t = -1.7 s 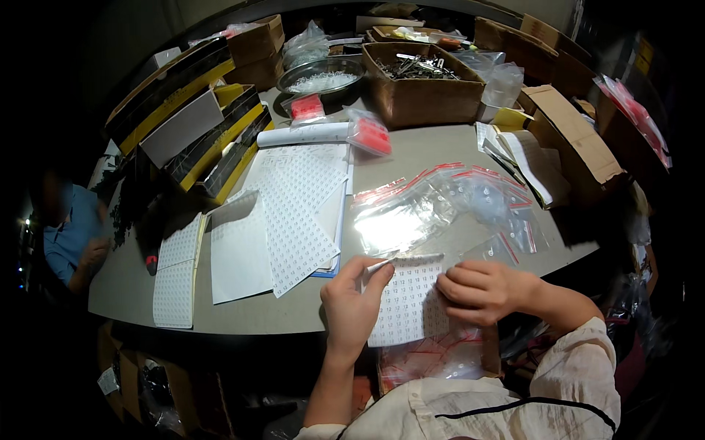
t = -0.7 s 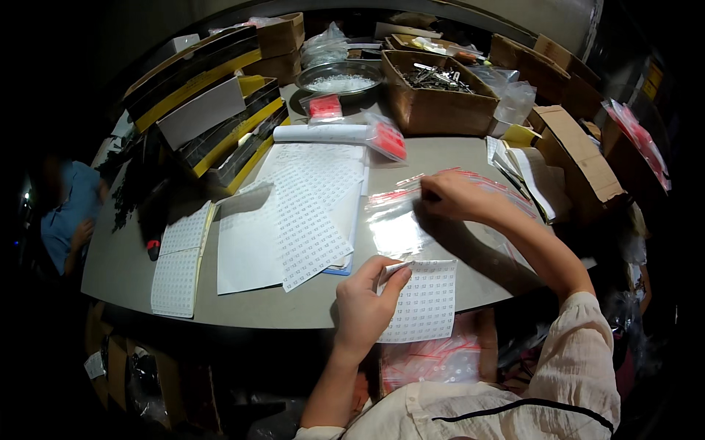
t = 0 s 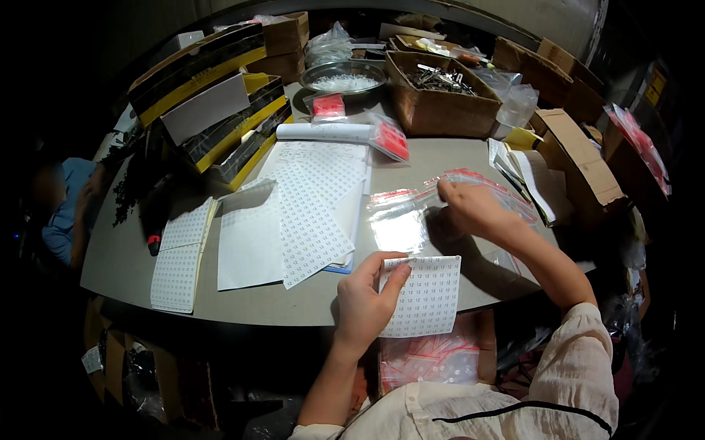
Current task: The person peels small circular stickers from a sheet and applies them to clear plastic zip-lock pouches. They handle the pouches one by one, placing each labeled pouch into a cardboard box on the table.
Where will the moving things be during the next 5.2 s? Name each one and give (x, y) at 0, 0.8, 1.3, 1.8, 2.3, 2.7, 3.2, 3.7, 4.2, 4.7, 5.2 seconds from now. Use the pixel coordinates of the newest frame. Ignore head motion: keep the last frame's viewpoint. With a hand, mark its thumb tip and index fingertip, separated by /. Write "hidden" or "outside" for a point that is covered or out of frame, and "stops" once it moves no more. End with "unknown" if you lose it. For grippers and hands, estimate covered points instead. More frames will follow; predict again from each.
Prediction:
fanned stack of clear zip-lock pouches: (443, 206) (452, 203) (452, 203) (451, 204) (459, 204) (459, 204) (459, 204) (455, 209) (448, 206) (449, 204) (458, 203)
left hand: (406, 269)/(401, 261) (392, 262)/(395, 254) (386, 262)/(390, 256) (394, 263)/(399, 256) (396, 264)/(390, 269) (393, 264)/(389, 271) (395, 265)/(388, 274) (394, 265)/(389, 270) (399, 266)/(393, 269) (396, 264)/(393, 261) (396, 266)/(389, 272)
right hand: (448, 209)/(447, 198) (427, 223)/(427, 209) (463, 256)/(459, 246) (417, 209)/(423, 199) (452, 233)/(453, 220) (438, 267)/(435, 254) (440, 276)/(432, 265) (443, 195)/(440, 193) (454, 193)/(457, 185) (438, 201)/(440, 187) (429, 269)/(425, 257)

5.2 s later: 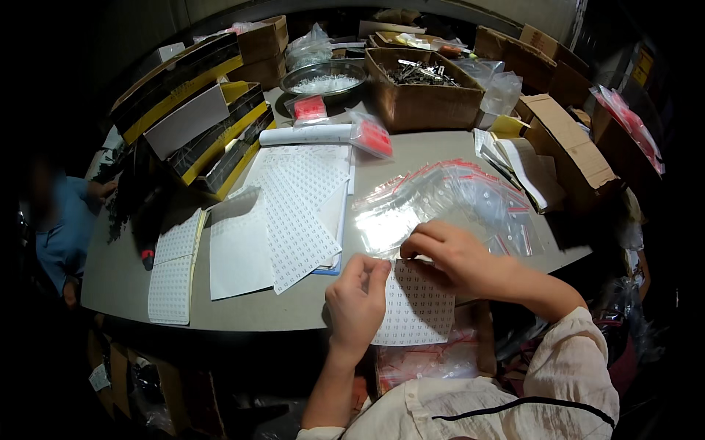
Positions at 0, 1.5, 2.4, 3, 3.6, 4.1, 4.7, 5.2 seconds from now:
left hand: (384, 265)/(378, 271) (384, 263)/(382, 265) (380, 265)/(378, 269) (377, 265)/(374, 269) (381, 260)/(378, 265) (384, 264)/(377, 270) (383, 264)/(382, 268) (398, 272)/(394, 272)
right hand: (418, 266)/(412, 254) (416, 210)/(415, 197) (442, 272)/(443, 262) (443, 270)/(441, 261) (412, 214)/(410, 199) (421, 253)/(409, 226) (416, 272)/(406, 261) (387, 224)/(392, 212)

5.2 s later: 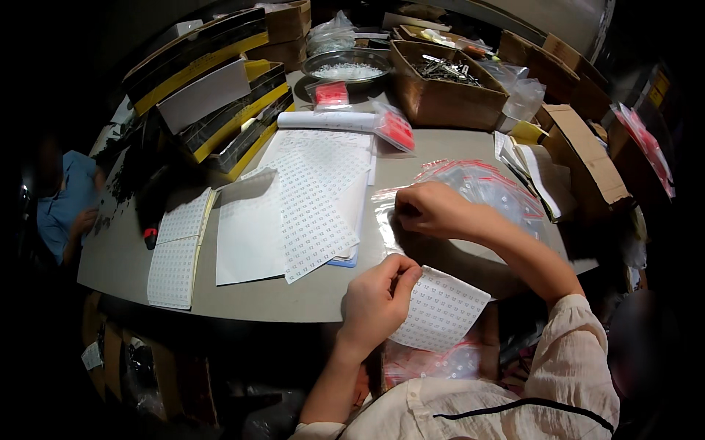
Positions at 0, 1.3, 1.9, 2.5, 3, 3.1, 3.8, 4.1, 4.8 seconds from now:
sheet of number 12 stickers: (438, 308) (430, 305) (436, 295) (427, 288) (344, 149) (339, 152) stops
sheet of number 13 stickers: (248, 230) (248, 230) (248, 230) (248, 230) (248, 230) (259, 235) (441, 369) (478, 391) (472, 388)
left hand: (414, 269)/(409, 269) (400, 262)/(398, 266) (393, 261)/(392, 265) (370, 259)/(373, 256) (237, 197)/(233, 175) (228, 193)/(230, 180) (331, 362)/(375, 348) (389, 373)/(407, 344) (420, 347)/(421, 310)
right hand: (402, 220)/(408, 208) (427, 268)/(419, 255) (415, 211)/(412, 192) (447, 275)/(448, 267) (386, 201)/(370, 179) (380, 205)/(367, 181) (432, 343)/(399, 316) (491, 353)/(474, 338) (500, 353)/(479, 353)

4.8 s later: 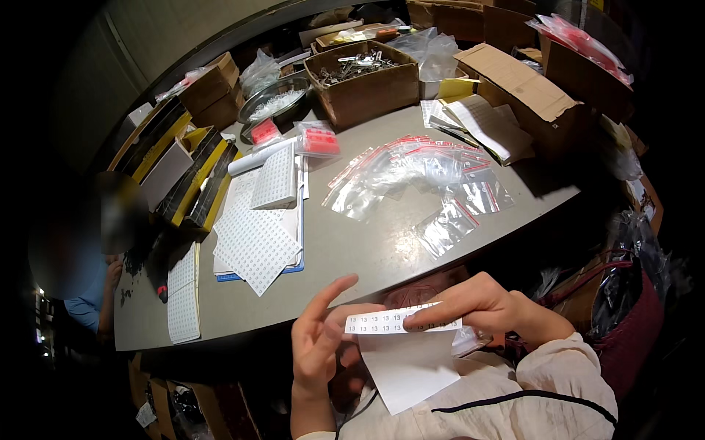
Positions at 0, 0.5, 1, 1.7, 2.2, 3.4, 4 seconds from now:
sheet of number 13 stickers: (408, 357) (405, 346) (408, 346) (398, 346) (393, 329) (350, 291) (359, 292)
left hand: (351, 323)/(356, 291) (388, 323)/(373, 302) (390, 327)/(383, 310) (380, 311)/(376, 307) (365, 288)/(363, 286) (292, 277)/(293, 274) (285, 278)/(288, 275)
right hand: (457, 318)/(415, 321) (427, 326)/(415, 296) (424, 319)/(422, 304) (426, 302)/(415, 288) (413, 294)/(401, 284) (450, 248)/(459, 239) (449, 344)/(440, 321)

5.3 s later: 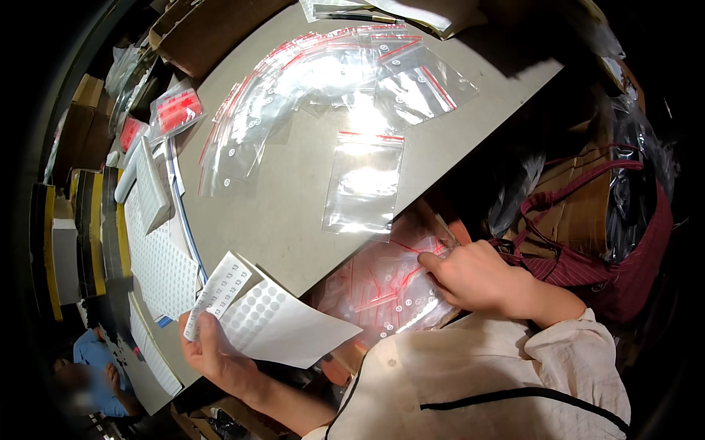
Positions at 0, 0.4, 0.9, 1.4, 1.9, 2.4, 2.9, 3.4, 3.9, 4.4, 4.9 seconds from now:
sheet of number 13 stickers: (268, 316) (263, 321) (259, 325) (262, 334) (267, 346) (265, 349) (263, 331) (282, 381) (396, 354) (394, 352) (387, 362)
bundle of labeled zip-lock pouches: (383, 289) (383, 289) (383, 289) (383, 289) (383, 289) (383, 289) (391, 284) (396, 288) (427, 274) (431, 272) (419, 282)
left hand: (201, 316)/(204, 309) (194, 320)/(198, 311) (188, 328)/(181, 313) (197, 339)/(191, 323) (215, 356)/(207, 345) (203, 356)/(202, 349) (196, 339)/(190, 320) (265, 377)/(270, 365) (407, 317)/(403, 301) (414, 298)/(405, 288) (398, 314)/(393, 306)
right hand: (439, 278)/(432, 261) (435, 282)/(427, 254) (434, 275)/(431, 256) (434, 275)/(434, 253) (445, 292)/(442, 266) (451, 292)/(442, 253) (449, 271)/(442, 236) (454, 310)/(452, 298) (458, 327)/(437, 298) (460, 319)/(448, 305) (454, 290)/(449, 277)

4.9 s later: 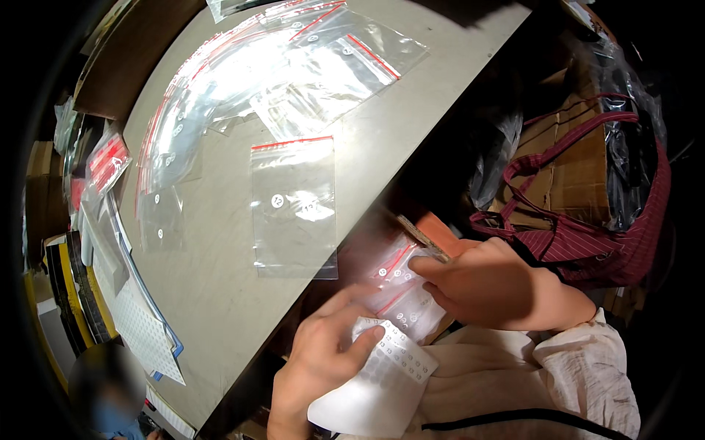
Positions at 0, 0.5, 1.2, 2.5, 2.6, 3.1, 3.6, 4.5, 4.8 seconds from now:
sheet of number 13 stickers: (377, 385) (387, 412) (382, 418) (371, 429) (370, 432) (381, 426) (364, 424) (316, 428) (241, 340)
bundle of labeled zip-lock pouches: (399, 288) (383, 297) (380, 300) (350, 329) (346, 337) (348, 322) (360, 333) stops
left hand: (380, 332)/(373, 322) (385, 376)/(388, 360) (378, 390)/(383, 372) (351, 399)/(356, 383) (350, 394)/(354, 378) (370, 384)/(372, 370) (335, 387)/(350, 376) (237, 397)/(250, 384) (160, 330)/(167, 313)
right hand: (439, 293)/(432, 279) (464, 308)/(447, 294) (457, 338)/(446, 327) (415, 347)/(374, 356) (407, 354)/(375, 352) (399, 337)/(383, 338) (422, 363)/(406, 363) (387, 142)/(370, 131) (340, 93)/(354, 95)

